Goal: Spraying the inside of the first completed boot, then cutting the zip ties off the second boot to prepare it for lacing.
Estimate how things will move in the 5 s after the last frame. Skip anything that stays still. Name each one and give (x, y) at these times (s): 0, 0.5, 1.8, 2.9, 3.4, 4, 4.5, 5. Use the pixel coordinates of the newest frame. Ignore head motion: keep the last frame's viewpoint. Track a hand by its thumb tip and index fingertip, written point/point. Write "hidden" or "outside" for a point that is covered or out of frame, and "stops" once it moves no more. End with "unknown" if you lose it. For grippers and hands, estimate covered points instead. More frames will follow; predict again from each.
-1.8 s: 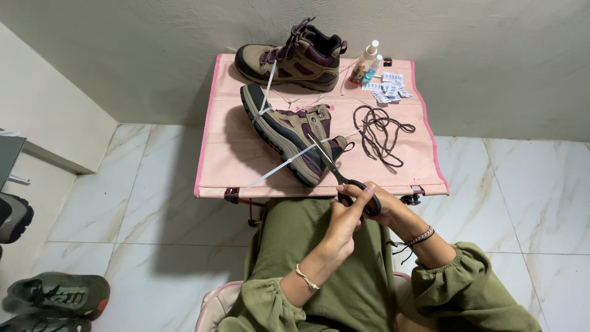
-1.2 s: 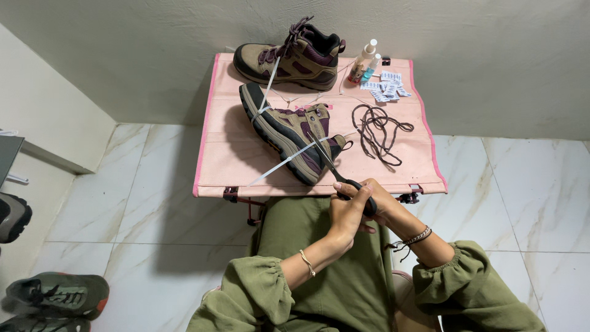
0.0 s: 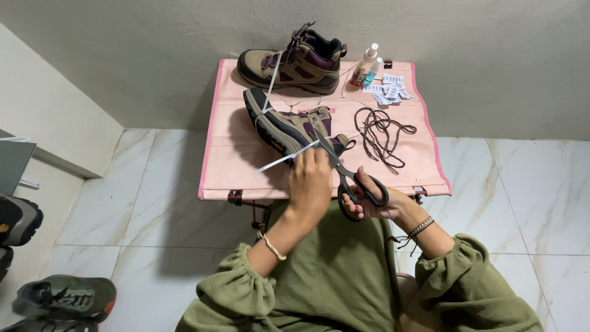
black-handled scissors: (343, 172) (339, 175) (345, 171) (338, 174) (358, 157) (379, 135) (374, 133) (370, 132)
unlaced tan and purple hiking boot: (296, 136) (294, 135) (295, 135) (295, 137) (295, 137) (294, 132) (293, 130) (278, 125)
white zip tie: (297, 153) (313, 145) (315, 148) (265, 185) stops
white zip tie: (265, 110) (261, 116) (262, 116) (262, 115) (262, 115) (262, 114) (263, 113) (233, 121)
left hand: (327, 172)/(325, 164) (312, 156)/(310, 153) (315, 159)/(311, 156) (376, 190)/(359, 203) (346, 179)/(333, 158) (327, 181)/(317, 144) (323, 153)/(322, 134) (322, 161)/(294, 124)
right hand: (360, 171)/(344, 207) (347, 179)/(343, 213) (345, 186)/(352, 203) (337, 190)/(348, 205) (348, 171)/(357, 176) (375, 167)/(397, 157) (373, 167)/(395, 157) (358, 158)/(363, 148)

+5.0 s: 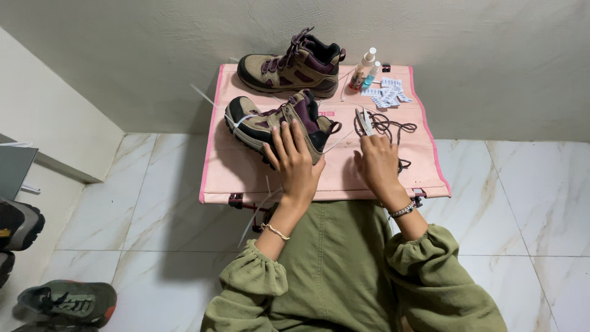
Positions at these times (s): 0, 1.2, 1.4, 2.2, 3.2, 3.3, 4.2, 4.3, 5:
unlaced tan and purple hiking boot: (279, 128) (257, 134) (264, 138) (269, 142) (285, 136) (284, 137) (281, 153) (281, 156) (287, 152)
white zip tie: (265, 200) (348, 72) outside outside (306, 26) stops
white zip tie: (235, 124) (227, 149) (232, 151) (233, 150) (251, 134) (248, 136) (329, 148) (330, 155) (323, 151)
left hand: (322, 163)/(295, 127) (300, 159)/(248, 144) (310, 165)/(260, 151) (317, 179)/(278, 166) (332, 180)/(314, 149) (328, 181)/(311, 151) (253, 167)/(242, 143) (248, 167)/(242, 141) (257, 129)/(255, 140)
right hand: (359, 161)/(363, 150) (398, 91)/(394, 84) (401, 65)/(397, 60) outside/(285, 6) (315, 141)/(336, 117) (309, 144)/(325, 124) (341, 159)/(342, 124) (337, 166)/(336, 130) (331, 159)/(337, 147)

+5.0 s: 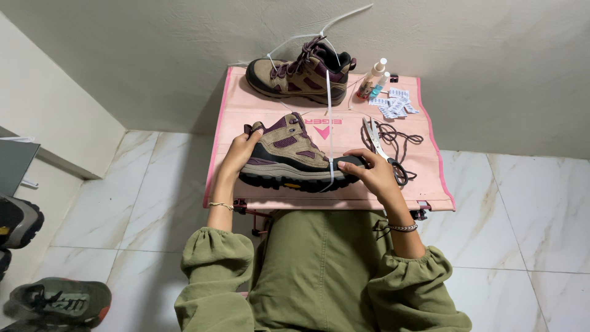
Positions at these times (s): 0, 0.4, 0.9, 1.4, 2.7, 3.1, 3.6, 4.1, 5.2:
black-handled scissors: (381, 152) (381, 152) (381, 150) (383, 155) (384, 183) (384, 181) (372, 177) (354, 192) (346, 197)
white zip tie: (331, 160) (326, 157) (329, 173) (327, 172) (327, 171) (327, 167) (325, 154) (315, 163) (311, 165)
left hand: (265, 135)/(262, 145) (335, 176)/(323, 154) (330, 204)/(328, 174) (325, 190)/(327, 171) (320, 190)/(320, 166) (284, 183)/(254, 177) (296, 148)/(280, 130) (299, 161)/(298, 142) (299, 166)/(290, 152)
right hand: (339, 169)/(345, 157) (344, 160)/(343, 152) (377, 181)/(397, 169) (391, 172)/(392, 157) (413, 193)/(395, 200) (410, 188)/(390, 195) (404, 187)/(389, 203) (369, 204)/(362, 215) (353, 208)/(346, 214)

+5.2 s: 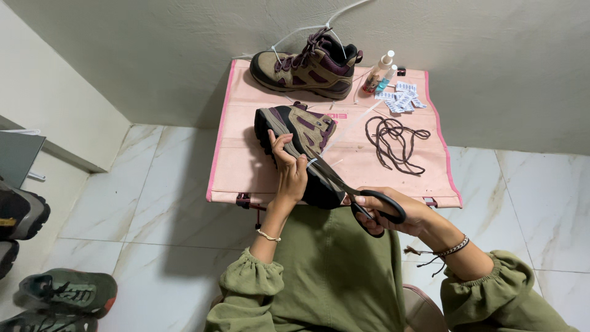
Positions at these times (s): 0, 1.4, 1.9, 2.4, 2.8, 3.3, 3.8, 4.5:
left hand: (303, 161)/(294, 146) (304, 165)/(296, 150) (307, 164)/(294, 153) (381, 209)/(355, 212) (399, 202)/(389, 219) (396, 202)/(385, 220) (397, 203)/(390, 222) (396, 204)/(389, 224)
right hand: (357, 203)/(350, 209) (355, 201)/(361, 229) (355, 202)/(363, 224) (357, 207)/(354, 218) (365, 207)/(371, 220) (364, 207)/(372, 221) (362, 206)/(369, 221) (356, 209)/(364, 225)

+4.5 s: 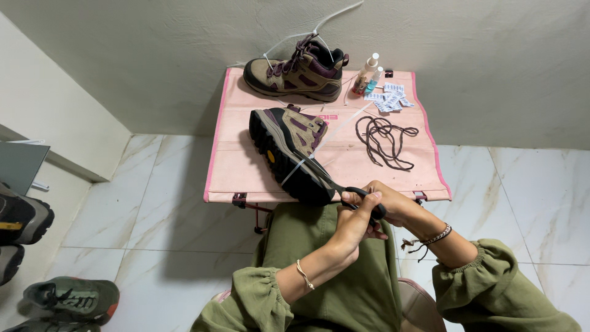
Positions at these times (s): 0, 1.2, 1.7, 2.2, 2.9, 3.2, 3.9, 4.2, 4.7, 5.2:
black-handled scissors: (339, 188) (336, 189) (336, 190) (331, 190) (327, 188) (326, 187) (327, 188) (327, 189) (330, 187) (332, 189)
left hand: (382, 196)/(378, 217) (362, 189)/(330, 187) (303, 162)/(289, 149) (298, 170)/(290, 152) (298, 173)/(292, 160) (300, 174)/(297, 170) (301, 174)/(296, 169) (300, 174)/(296, 171) (328, 199)/(299, 202) (377, 198)/(352, 205)
right hand: (347, 204)/(356, 220) (341, 199)/(348, 225) (339, 198)/(345, 224) (332, 198)/(339, 225) (330, 197)/(339, 224) (328, 199)/(338, 223) (324, 203)/(339, 222) (323, 204)/(338, 222) (328, 202)/(339, 220) (330, 204)/(341, 218)

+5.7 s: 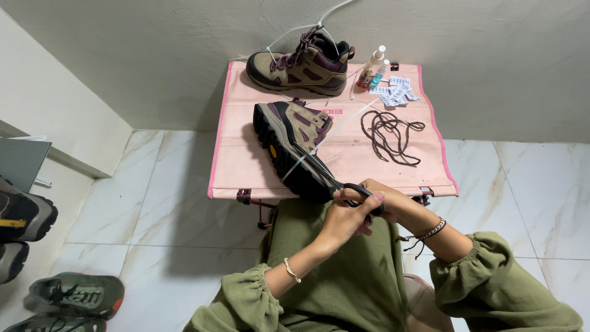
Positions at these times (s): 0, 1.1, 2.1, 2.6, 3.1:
left hand: (386, 200)/(374, 224) (382, 200)/(369, 220) (382, 203)/(366, 234) (381, 200)/(367, 228) (383, 198)/(371, 230)

